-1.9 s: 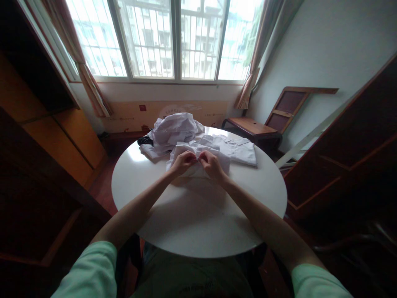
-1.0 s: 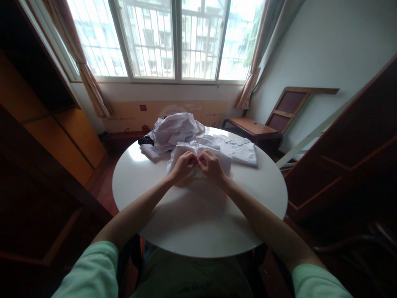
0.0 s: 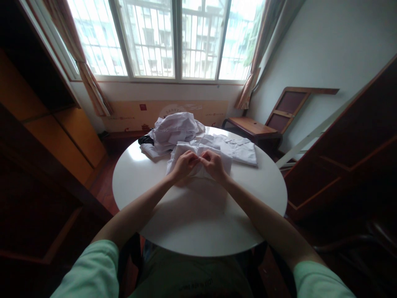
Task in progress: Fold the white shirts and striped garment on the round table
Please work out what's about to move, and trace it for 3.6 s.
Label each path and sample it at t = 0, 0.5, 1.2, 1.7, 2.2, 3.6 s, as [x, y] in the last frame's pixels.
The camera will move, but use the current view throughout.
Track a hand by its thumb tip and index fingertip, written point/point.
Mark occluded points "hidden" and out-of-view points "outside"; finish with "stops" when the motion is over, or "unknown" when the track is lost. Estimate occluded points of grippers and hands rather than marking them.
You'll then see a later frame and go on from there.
white button-up shirt: [198, 161] [199, 161] [195, 151] [202, 153] [202, 179] [196, 230]
left hand: [198, 160]/[197, 162] [195, 153]/[193, 155] [173, 135]/[170, 136] [173, 139]/[173, 145] [192, 153]/[193, 164] [200, 180]/[194, 180]
right hand: [200, 158]/[202, 160] [208, 155]/[207, 153] [206, 152]/[208, 157] [238, 142]/[235, 140] [206, 161]/[208, 160] [204, 173]/[206, 167]

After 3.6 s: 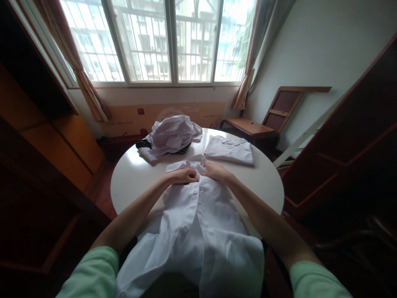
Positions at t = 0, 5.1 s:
white button-up shirt: [195, 232] [197, 179]
left hand: [197, 181]/[192, 182] [195, 175]/[197, 168]

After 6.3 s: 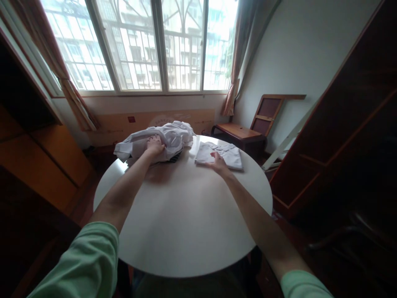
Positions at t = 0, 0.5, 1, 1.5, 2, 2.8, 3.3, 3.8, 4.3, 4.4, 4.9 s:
white button-up shirt: [220, 154] [216, 158] [190, 201] [189, 203] [186, 204] stops
left hand: [166, 146]/[160, 138] [174, 173]/[177, 162] [185, 178]/[188, 173] [187, 182]/[186, 180] [184, 176]/[184, 178] [186, 175]/[186, 174] [185, 176]/[185, 176] stops
right hand: [206, 163]/[208, 156] [211, 167]/[210, 165] [182, 197]/[187, 199] [189, 185]/[193, 183] [185, 176]/[186, 178] [186, 173]/[189, 177] [186, 174]/[188, 175] stops

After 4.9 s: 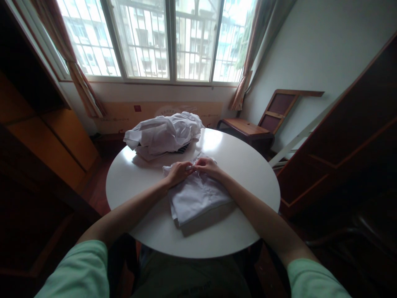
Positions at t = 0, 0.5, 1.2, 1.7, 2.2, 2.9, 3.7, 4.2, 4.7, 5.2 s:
white button-up shirt: [197, 193] [197, 193] [196, 192] [190, 172] [183, 171] [181, 168] stops
left hand: [195, 170]/[192, 169] [195, 170]/[192, 170] [194, 170]/[192, 170] [181, 151]/[178, 153] [177, 151]/[174, 150] [196, 168]/[196, 168] [194, 169]/[193, 172] stops
right hand: [193, 167]/[196, 169] [194, 168]/[197, 168] [196, 166]/[198, 167] [207, 152]/[212, 154] [193, 175]/[196, 176] [195, 165]/[199, 168] [191, 174]/[197, 174] [196, 165]/[195, 166] stops

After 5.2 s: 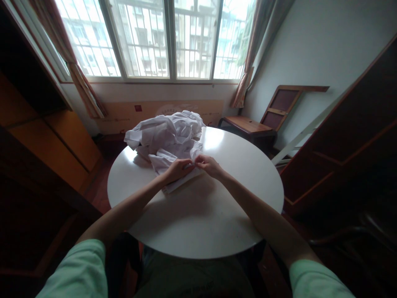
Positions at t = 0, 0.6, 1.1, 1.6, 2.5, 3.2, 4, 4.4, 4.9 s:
white button-up shirt: [181, 166] [180, 166] [180, 165] [180, 163] [192, 170] [190, 184] stops
left hand: [193, 167]/[193, 169] [192, 167]/[193, 169] [191, 165]/[192, 166] [192, 163]/[193, 162] [176, 135]/[173, 137] [193, 168]/[194, 166] [194, 167]/[192, 168] stops
right hand: [195, 164]/[194, 165] [194, 164]/[195, 165] [194, 161]/[195, 163] [202, 156]/[202, 157] [220, 130]/[220, 130] [194, 172]/[195, 170] [196, 167]/[195, 167] stops

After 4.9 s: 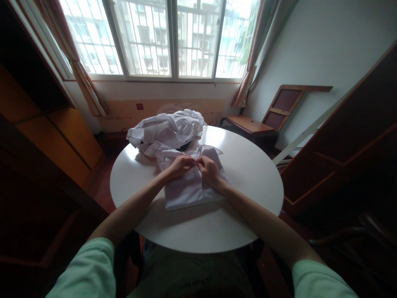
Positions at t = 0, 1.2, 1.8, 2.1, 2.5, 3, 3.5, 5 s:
white button-up shirt: [191, 180] [191, 180] [191, 180] [191, 180] [192, 181] [192, 181] [193, 179] [183, 161]
right hand: [199, 163]/[196, 164] [199, 163]/[195, 164] [198, 164]/[197, 165] [198, 165]/[196, 166] [197, 167]/[196, 166] [198, 167]/[196, 167] [207, 159]/[205, 157] [204, 161]/[201, 163]

